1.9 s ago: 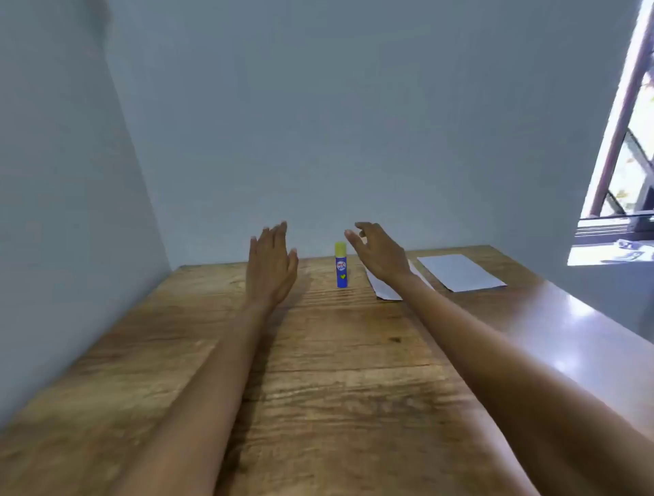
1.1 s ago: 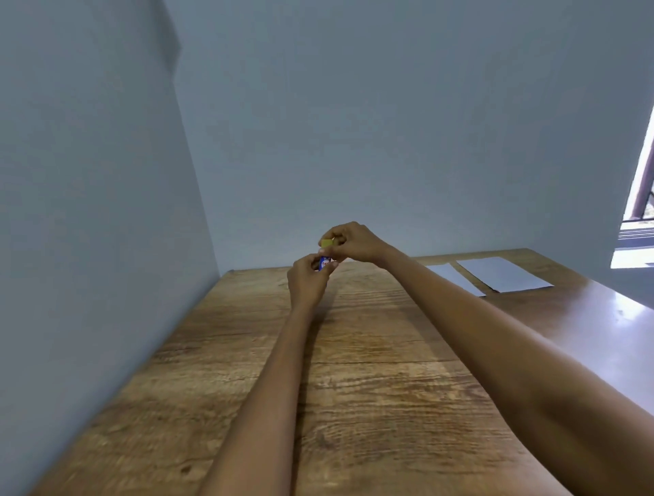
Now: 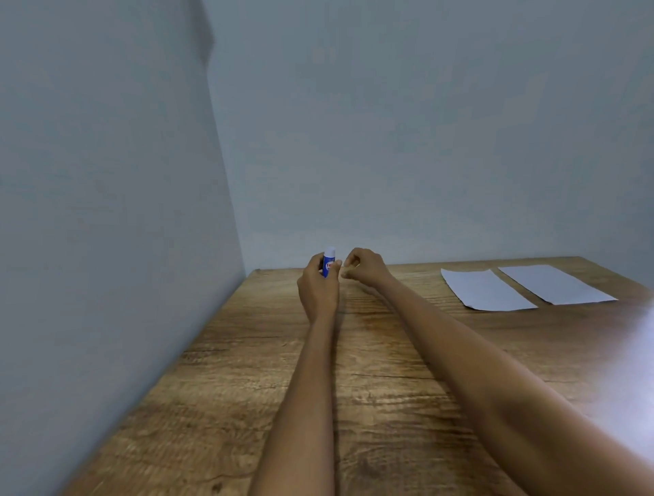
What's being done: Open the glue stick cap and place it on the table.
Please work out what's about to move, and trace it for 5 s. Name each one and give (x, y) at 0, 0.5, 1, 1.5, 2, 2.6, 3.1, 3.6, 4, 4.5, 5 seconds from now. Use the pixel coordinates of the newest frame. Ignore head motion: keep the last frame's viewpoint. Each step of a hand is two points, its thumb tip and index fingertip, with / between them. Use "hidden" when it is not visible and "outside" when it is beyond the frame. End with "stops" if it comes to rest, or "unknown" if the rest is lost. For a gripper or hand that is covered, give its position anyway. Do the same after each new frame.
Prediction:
blue glue stick: (328, 266) (328, 264) (346, 263) (344, 251) (342, 252) (357, 248) (383, 249) (377, 247) (375, 249) (360, 249) (373, 246)
left hand: (335, 258)/(334, 262) (336, 257)/(331, 257) (349, 251)/(347, 256) (349, 238)/(346, 242) (351, 239)/(346, 245) (366, 230)/(362, 243) (387, 237)/(387, 236) (381, 238)/(382, 232) (380, 239)/(380, 235) (368, 237)/(364, 245) (379, 237)/(378, 235)
right hand: (343, 275)/(345, 268) (343, 279)/(356, 269) (363, 254)/(349, 267) (353, 262)/(338, 265) (351, 256)/(329, 255) (365, 251)/(340, 257) (378, 241)/(367, 269) (382, 243)/(351, 251) (383, 243)/(348, 249) (370, 250)/(346, 260) (378, 246)/(357, 269)

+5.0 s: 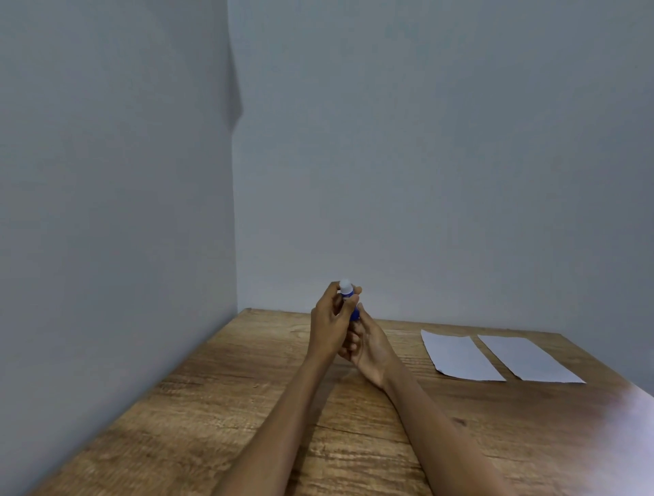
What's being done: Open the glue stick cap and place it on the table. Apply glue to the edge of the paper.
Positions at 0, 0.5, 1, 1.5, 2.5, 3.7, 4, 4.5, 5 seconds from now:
blue glue stick: (350, 301) (336, 303) (337, 304) (346, 298) (473, 296) (411, 328) (403, 329) (384, 323) (382, 337)
white paper sheet: (460, 357) (460, 357) (460, 357) (460, 357) (461, 357) (385, 386) (396, 394) (396, 399) (397, 402)
left hand: (356, 294)/(357, 291) (344, 292)/(342, 296) (345, 293)/(342, 297) (353, 296)/(354, 285) (420, 333)/(413, 329) (339, 358)/(334, 356) (340, 369)/(338, 365) (342, 374)/(348, 374) (343, 382)/(343, 385)
right hand: (356, 301)/(336, 321) (348, 305)/(322, 316) (349, 301)/(332, 325) (359, 296)/(340, 294) (482, 300)/(473, 301) (405, 337)/(412, 327) (396, 337)/(403, 328) (380, 332)/(382, 323) (375, 346)/(378, 335)

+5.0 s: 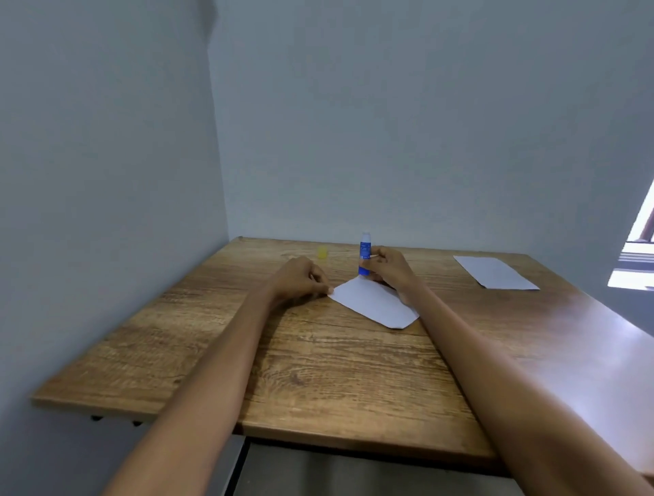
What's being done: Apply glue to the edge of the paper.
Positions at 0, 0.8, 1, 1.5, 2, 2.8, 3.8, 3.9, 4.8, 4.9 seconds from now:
blue glue stick: (365, 255) (357, 246) (337, 257) (332, 265) (329, 270) (351, 262) (367, 256) (373, 253) (372, 245) (370, 246)
left hand: (329, 291)/(329, 293) (309, 290)/(325, 291) (308, 291)/(326, 294) (306, 296)/(321, 298) (308, 298)/(322, 296) (308, 294)/(321, 295) (313, 294)/(319, 300) (320, 293)/(320, 302) (343, 276)/(337, 274) (346, 273)/(343, 273)
right hand: (359, 262)/(361, 254) (355, 237)/(353, 240) (332, 247)/(334, 251) (323, 256)/(329, 260) (318, 263)/(326, 265) (341, 254)/(353, 261) (361, 247)/(367, 251) (368, 243)/(372, 250) (370, 235)/(369, 235) (368, 236)/(366, 236)

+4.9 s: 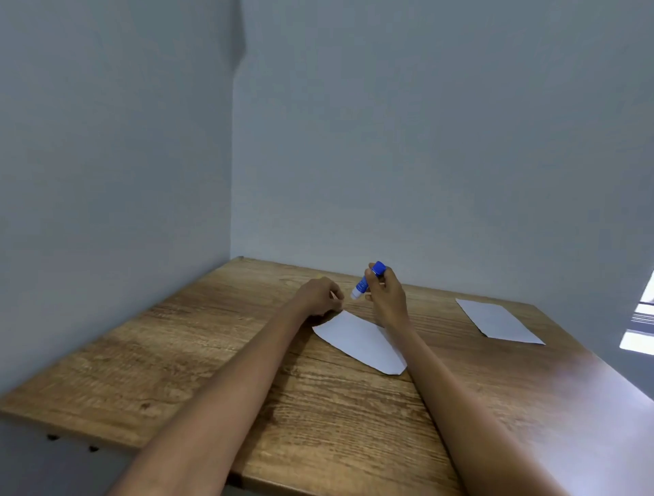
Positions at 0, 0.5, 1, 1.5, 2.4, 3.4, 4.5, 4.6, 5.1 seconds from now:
blue glue stick: (368, 280) (370, 279) (368, 284) (376, 277) (345, 282) (333, 287) (372, 292) (378, 293) (402, 292)
left hand: (341, 305)/(339, 305) (327, 309)/(317, 309) (337, 310)/(332, 310) (353, 328)/(360, 322) (326, 327)/(327, 311) (327, 335)/(327, 316) stops
right hand: (367, 269)/(365, 269) (370, 268)/(369, 269) (366, 272)/(368, 279) (376, 265)/(375, 269) (339, 270)/(346, 273) (326, 276)/(335, 277) (362, 280)/(372, 282) (370, 281)/(380, 283) (399, 276)/(407, 283)

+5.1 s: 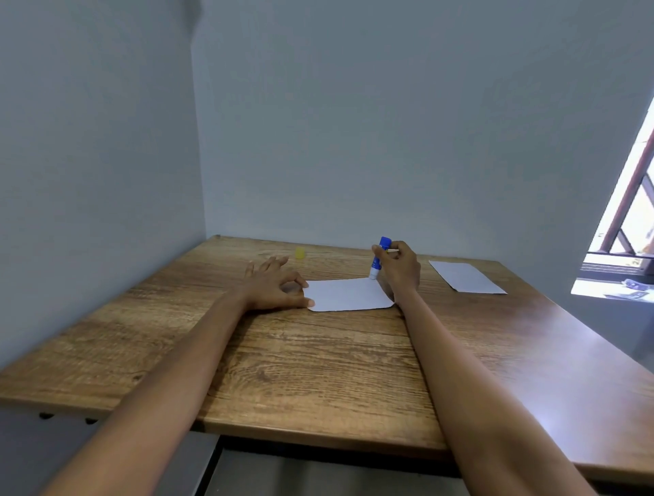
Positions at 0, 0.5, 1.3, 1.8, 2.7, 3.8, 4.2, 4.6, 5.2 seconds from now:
blue glue stick: (379, 258) (392, 252) (374, 259) (376, 264) (398, 276) (386, 276) (393, 281) (409, 269) (389, 260)
white paper sheet: (347, 295) (348, 291) (352, 297) (347, 296) (347, 296) (347, 296) (347, 296) (352, 308) (360, 301)
left hand: (311, 303)/(309, 287) (311, 286)/(311, 278) (363, 295)/(367, 285) (364, 297)/(366, 287) (361, 298)/(364, 289) (363, 299)/(372, 294) (363, 300)/(370, 294) (360, 290)/(361, 289) (373, 308)/(366, 287)
right hand: (376, 242)/(384, 248) (393, 240)/(397, 246) (367, 251)/(373, 250) (367, 255)/(375, 253) (389, 262)/(398, 264) (376, 264)/(386, 263) (383, 267)/(394, 267) (406, 252)/(412, 257) (381, 247)/(391, 249)

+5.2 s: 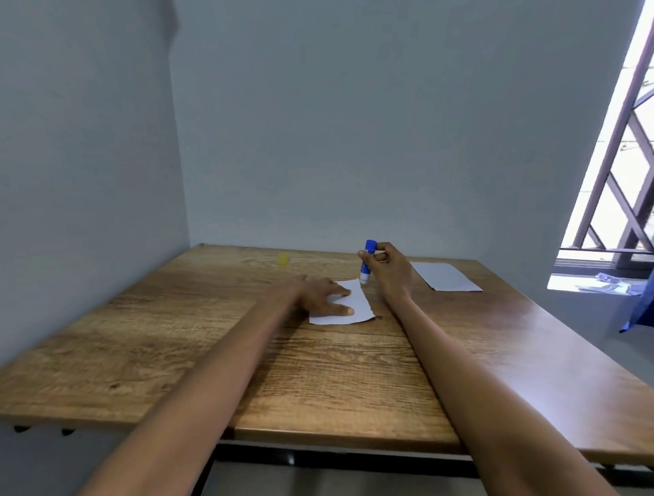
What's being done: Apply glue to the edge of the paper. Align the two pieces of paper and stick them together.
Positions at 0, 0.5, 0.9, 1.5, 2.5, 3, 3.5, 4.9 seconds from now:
blue glue stick: (368, 261) (359, 262) (360, 264) (364, 274) (378, 287) (379, 249) (343, 250) (346, 253)
white paper sheet: (340, 302) (340, 303) (340, 303) (340, 303) (340, 303) (333, 306) (333, 310) (317, 307)
left hand: (352, 308)/(347, 288) (352, 308)/(349, 289) (351, 309)/(351, 292) (351, 308)/(346, 292) (348, 308)/(337, 291) (345, 291)/(341, 292) (321, 271)/(321, 270) (433, 287)/(429, 283)
right hand: (360, 249)/(369, 251) (351, 252)/(360, 253) (350, 255)/(362, 256) (352, 263)/(364, 263) (369, 270)/(379, 270) (375, 253)/(384, 254) (336, 258)/(343, 252) (466, 284)/(480, 282)

